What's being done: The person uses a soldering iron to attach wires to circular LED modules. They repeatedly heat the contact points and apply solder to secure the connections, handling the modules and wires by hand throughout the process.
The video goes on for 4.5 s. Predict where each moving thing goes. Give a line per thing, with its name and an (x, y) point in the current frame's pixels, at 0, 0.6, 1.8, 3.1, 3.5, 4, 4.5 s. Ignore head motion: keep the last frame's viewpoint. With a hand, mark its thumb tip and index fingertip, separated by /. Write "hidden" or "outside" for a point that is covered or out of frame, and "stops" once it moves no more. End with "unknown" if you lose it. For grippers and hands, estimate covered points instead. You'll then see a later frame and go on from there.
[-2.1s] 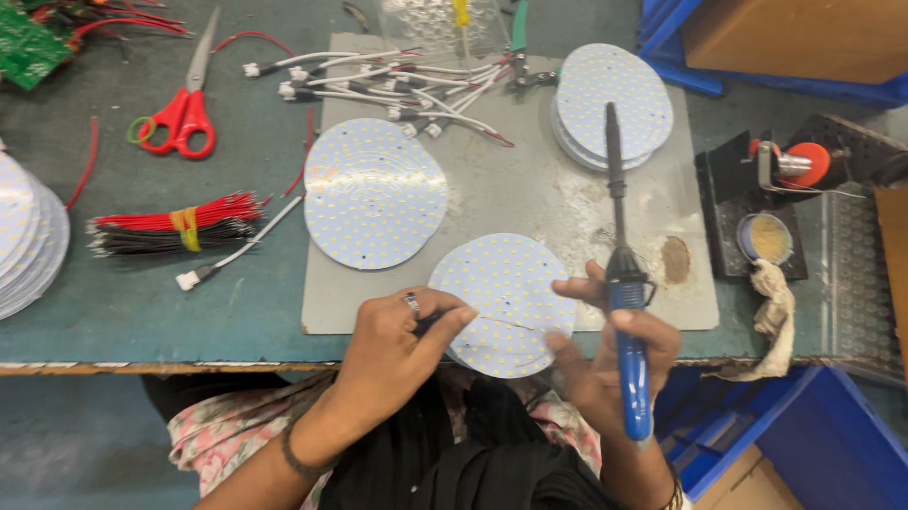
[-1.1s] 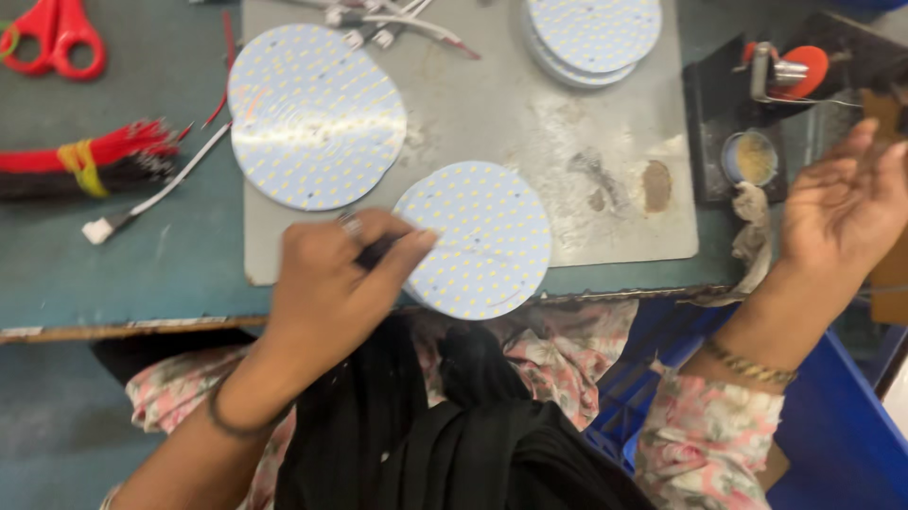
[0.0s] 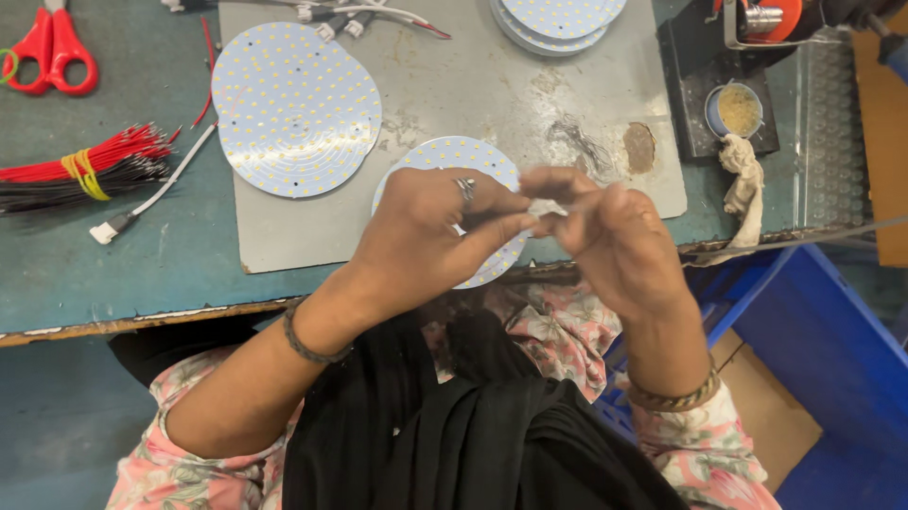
thin solder wire: (536, 215) (578, 206) (493, 217) (449, 252) (456, 284) (408, 246) (417, 249)
left hand: (527, 224)/(525, 207) (559, 207)/(540, 201) (463, 220)/(459, 223) (425, 247)/(420, 255) (432, 284)/(429, 292) (385, 257)/(373, 248) (398, 267)/(386, 257)
right hand: (623, 187)/(569, 241) (668, 184)/(589, 218) (524, 215)/(541, 200) (542, 265)/(554, 236) (497, 286)/(508, 263) (786, 125)/(764, 130) (895, 29)/(899, 50)

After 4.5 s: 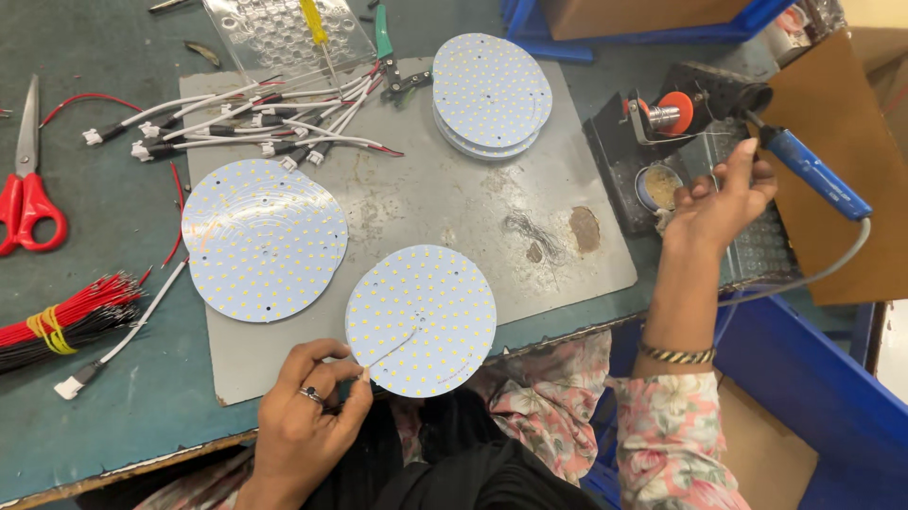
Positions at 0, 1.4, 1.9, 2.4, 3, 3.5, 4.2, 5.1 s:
blue soldering iron: (794, 153) (835, 207) (605, 283) (525, 301) (371, 324) (330, 332) (323, 353) (346, 344)
left hand: (365, 377)/(353, 370) (370, 366)/(357, 365) stops
right hand: (753, 140)/(762, 152) outside/(895, 219) (689, 260)/(666, 272) (692, 269)/(652, 266) (613, 264)/(613, 272) (594, 260)/(596, 273) (608, 274)/(615, 281) (601, 265)/(599, 280)

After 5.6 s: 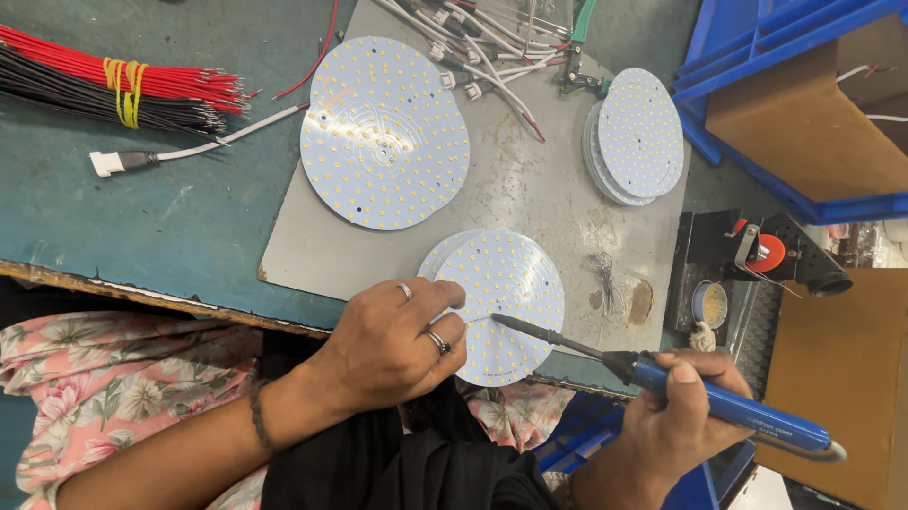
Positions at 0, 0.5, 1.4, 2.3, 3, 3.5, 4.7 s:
blue soldering iron: (653, 375) (682, 393) (705, 401) (656, 368) (677, 386) (665, 380) (704, 407)
thin solder wire: (474, 320) (452, 340) (352, 197) (494, 307) (506, 305) (520, 311) (430, 367)
round white LED board: (498, 306) (498, 306) (367, 122) (351, 111) stops
left hand: (461, 337)/(443, 334) (445, 351)/(430, 347) (334, 211)/(327, 212) (475, 313)/(468, 311) (492, 312)/(484, 308) (508, 316)/(498, 308) (420, 369)/(412, 364)
right hand: (687, 370)/(671, 374) (728, 397)/(718, 397) (763, 413)/(751, 411) (691, 363)/(672, 370) (714, 386)/(724, 391) (699, 379)/(687, 382) (727, 398)/(746, 412)

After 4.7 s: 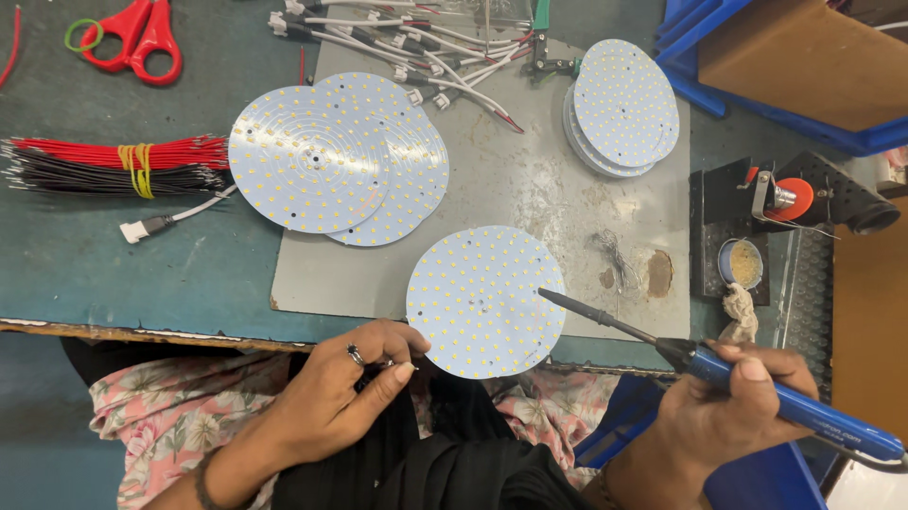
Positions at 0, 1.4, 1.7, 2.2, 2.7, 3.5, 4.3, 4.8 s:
blue soldering iron: (709, 366) (678, 367) (659, 361) (650, 345) (655, 344) (652, 352) (657, 353) (681, 351)
thin solder wire: (416, 367) (491, 316) (493, 313) (489, 311) (486, 319) (491, 323) (487, 331) (450, 371)
round white LED board: (482, 302) (318, 156) stops
left hand: (404, 370)/(400, 366) (470, 332)/(484, 314) (465, 330)/(481, 311) (460, 334)/(479, 311) (459, 339)/(476, 317) (467, 339)/(479, 318) (463, 345)/(473, 330) (440, 376)/(431, 368)
right hand: (735, 352)/(749, 363) (718, 370)/(699, 369) (696, 357)/(688, 361) (679, 335)/(665, 343) (684, 331)/(676, 341) (677, 342)/(665, 350) (689, 344)/(688, 351) (726, 351)/(727, 349)

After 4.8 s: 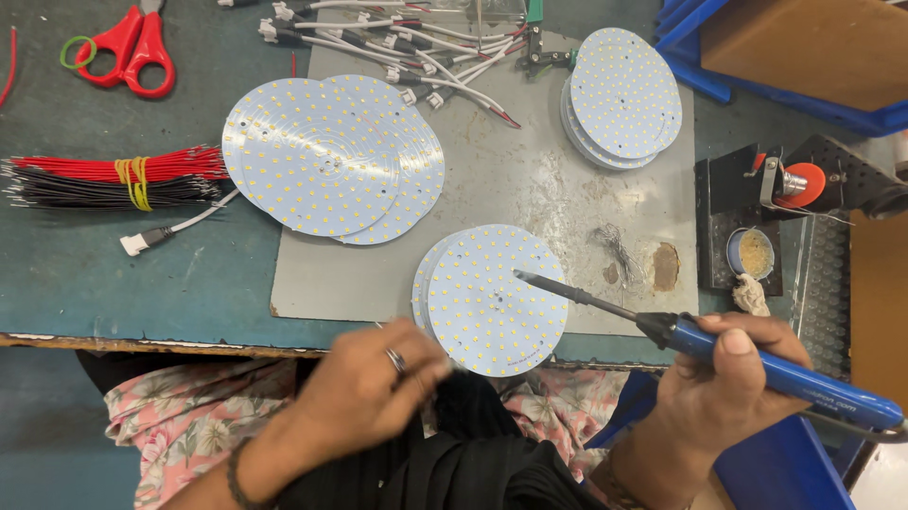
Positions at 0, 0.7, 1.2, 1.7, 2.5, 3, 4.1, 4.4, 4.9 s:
blue soldering iron: (692, 339) (697, 347) (696, 347) (697, 354) (551, 279) (544, 274) (538, 276) (541, 276) (568, 287)
thin solder wire: (454, 364) (432, 374) (373, 368) (407, 339) (457, 298) (468, 326) (471, 332) (474, 334) (480, 332)
round white LED board: (498, 299) (498, 299) (436, 323) (304, 178) stops
left hand: (444, 370)/(435, 362) (420, 380)/(413, 376) (365, 370)/(367, 365) (390, 271)/(387, 270) (449, 304)/(462, 306) (458, 313)/(470, 320) (445, 348)/(462, 344) (467, 348)/(458, 343) (459, 339)/(458, 323)
right hand: (739, 336)/(741, 335) (743, 348)/(759, 345) (742, 357)/(761, 354) (742, 366)/(741, 352) (473, 348)/(543, 308) (475, 342)/(538, 295) (477, 350)/(534, 293) (477, 352)/(538, 295) (482, 351)/(559, 314)

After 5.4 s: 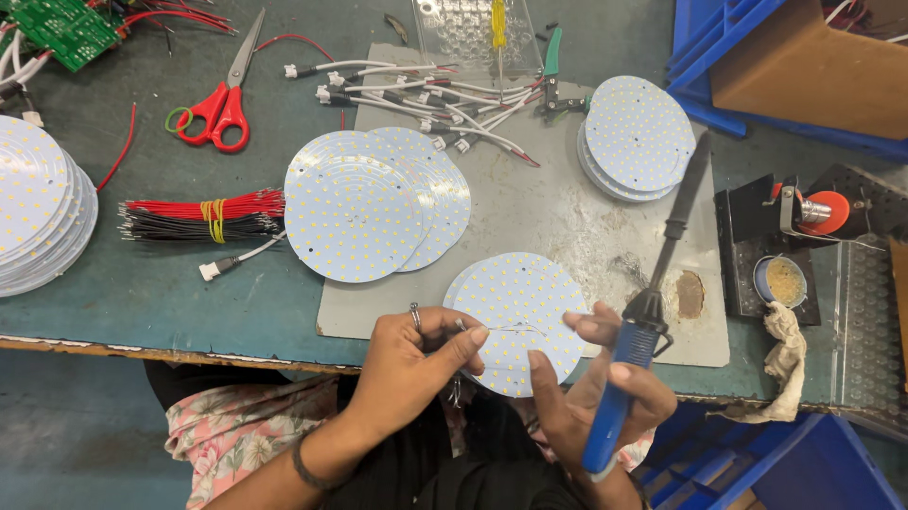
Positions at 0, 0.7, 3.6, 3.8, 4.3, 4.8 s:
blue soldering iron: (641, 329) (752, 318) outside outside outside hidden
thin solder wire: (505, 329) (482, 335) hidden hidden (543, 353) (541, 351)
left hand: (479, 334)/(481, 339) (458, 340)/(457, 328) unknown
right hand: (531, 355)/(617, 362) (659, 333)/(742, 325) (594, 374)/(601, 358) (619, 392)/(614, 391) (580, 343)/(578, 322) (578, 367)/(572, 378)

